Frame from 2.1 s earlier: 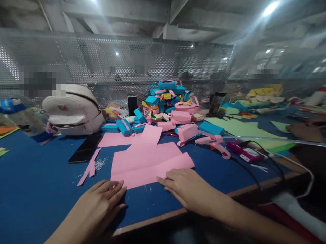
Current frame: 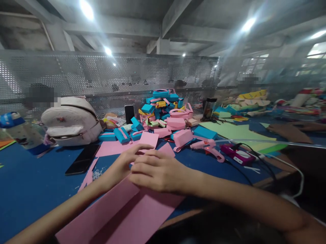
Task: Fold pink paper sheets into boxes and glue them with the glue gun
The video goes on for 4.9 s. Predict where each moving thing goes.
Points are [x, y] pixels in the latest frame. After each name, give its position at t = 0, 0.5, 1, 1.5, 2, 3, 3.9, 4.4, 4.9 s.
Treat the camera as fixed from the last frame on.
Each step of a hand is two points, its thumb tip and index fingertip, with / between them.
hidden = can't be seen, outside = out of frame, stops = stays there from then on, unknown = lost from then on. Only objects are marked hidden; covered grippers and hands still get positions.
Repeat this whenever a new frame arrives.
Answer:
large pink paper sheet: [130, 207] [147, 206] [143, 202] [148, 201] [149, 202] [150, 200] [147, 191] [151, 174] [151, 172]
left hand: [148, 167]/[154, 165] [146, 175]/[150, 176] [147, 170]/[147, 174] [135, 179]/[138, 177] [125, 180]/[129, 186] outside/[125, 201] [131, 172]/[136, 171] [132, 160]/[135, 163] [133, 166]/[140, 169]
right hand: [141, 177]/[132, 176] [144, 185]/[143, 175] [148, 176]/[149, 167] [160, 174]/[158, 171] [165, 172]/[164, 175] [182, 199]/[174, 174] [169, 221]/[154, 197] [173, 179]/[165, 182] [168, 171]/[172, 177]

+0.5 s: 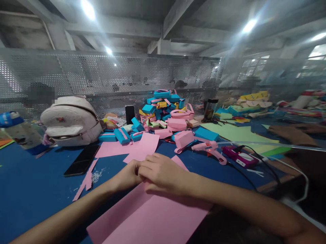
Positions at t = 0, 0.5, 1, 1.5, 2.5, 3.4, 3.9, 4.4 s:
large pink paper sheet: [148, 210] [144, 207] [149, 204] [149, 205] [151, 204] [148, 194] [152, 177] [152, 175]
left hand: [147, 178]/[150, 179] [148, 173]/[147, 176] [135, 181]/[139, 179] [125, 182]/[129, 189] outside/[125, 205] [131, 174]/[136, 174] [133, 162]/[135, 164] [134, 168]/[140, 171]
right hand: [145, 189]/[144, 178] [149, 178]/[150, 170] [161, 177]/[159, 174] [167, 175]/[165, 178] [184, 204]/[175, 177] [171, 227]/[155, 201] [175, 182]/[167, 185] [170, 174]/[173, 179]

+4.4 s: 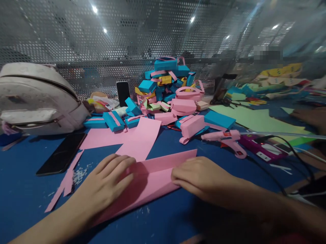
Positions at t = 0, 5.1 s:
large pink paper sheet: [150, 182] [143, 176]
right hand: [175, 179]/[179, 185] [161, 163]/[162, 167]

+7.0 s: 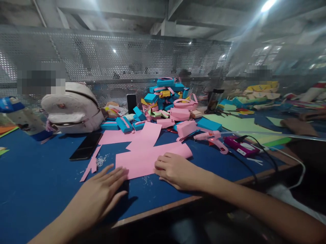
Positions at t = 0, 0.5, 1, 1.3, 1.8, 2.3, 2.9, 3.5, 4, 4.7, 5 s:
large pink paper sheet: [150, 160] [149, 160] [152, 160] [153, 159] [152, 159] [152, 161] [150, 164] [154, 166] stops
left hand: [125, 192]/[131, 176] [139, 200]/[145, 177] [138, 199]/[144, 177] [143, 183]/[146, 178] [141, 177]/[150, 167] [137, 161]/[143, 158] [132, 155]/[145, 139] [133, 180]/[150, 171] [135, 189]/[140, 174] [121, 194]/[123, 180] [137, 190]/[134, 175]
right hand: [160, 178]/[159, 175] [175, 171]/[174, 170] [200, 166]/[199, 168] [192, 164]/[189, 164] [173, 179]/[164, 157] [178, 162]/[174, 160] [166, 153]/[162, 151] [168, 179]/[157, 168] [176, 182]/[165, 168] [198, 175]/[191, 163] [191, 170]/[188, 160]

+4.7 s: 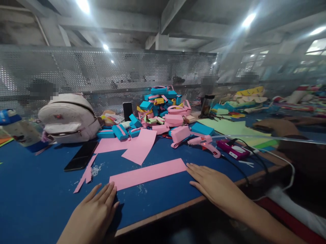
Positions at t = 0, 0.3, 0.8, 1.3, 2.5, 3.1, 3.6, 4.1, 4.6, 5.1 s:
large pink paper sheet: [149, 174] [150, 173] [148, 175] [148, 174] [150, 173] [149, 174] [150, 173] [153, 166] [140, 169] [138, 174]
left hand: [115, 204]/[118, 189] [132, 198]/[129, 183] [157, 206]/[153, 175] [128, 212]/[133, 182] [125, 195]/[128, 182] [128, 213]/[134, 182] [118, 203]/[121, 188] [145, 170]/[147, 169] [143, 155]/[148, 150] [146, 156]/[148, 147]
right hand: [191, 180]/[184, 168] [184, 176]/[181, 165] [151, 189]/[146, 167] [175, 182]/[169, 163] [178, 180]/[175, 162] [175, 184]/[170, 163] [186, 179]/[187, 162] [162, 165]/[164, 165] [155, 166]/[156, 155] [153, 179]/[153, 161]

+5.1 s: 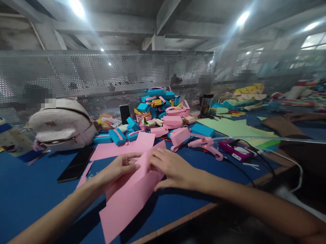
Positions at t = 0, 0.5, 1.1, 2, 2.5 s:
large pink paper sheet: [135, 186] [141, 178] [138, 194] [140, 183] [141, 176]
left hand: [143, 166]/[145, 154] [142, 172]/[145, 152] [146, 173]/[144, 148] [126, 165]/[129, 156] [124, 170]/[127, 162]
right hand: [152, 191]/[151, 170] [151, 176]/[150, 179] [151, 195]/[152, 195] [161, 172]/[161, 174] [173, 157]/[166, 162]

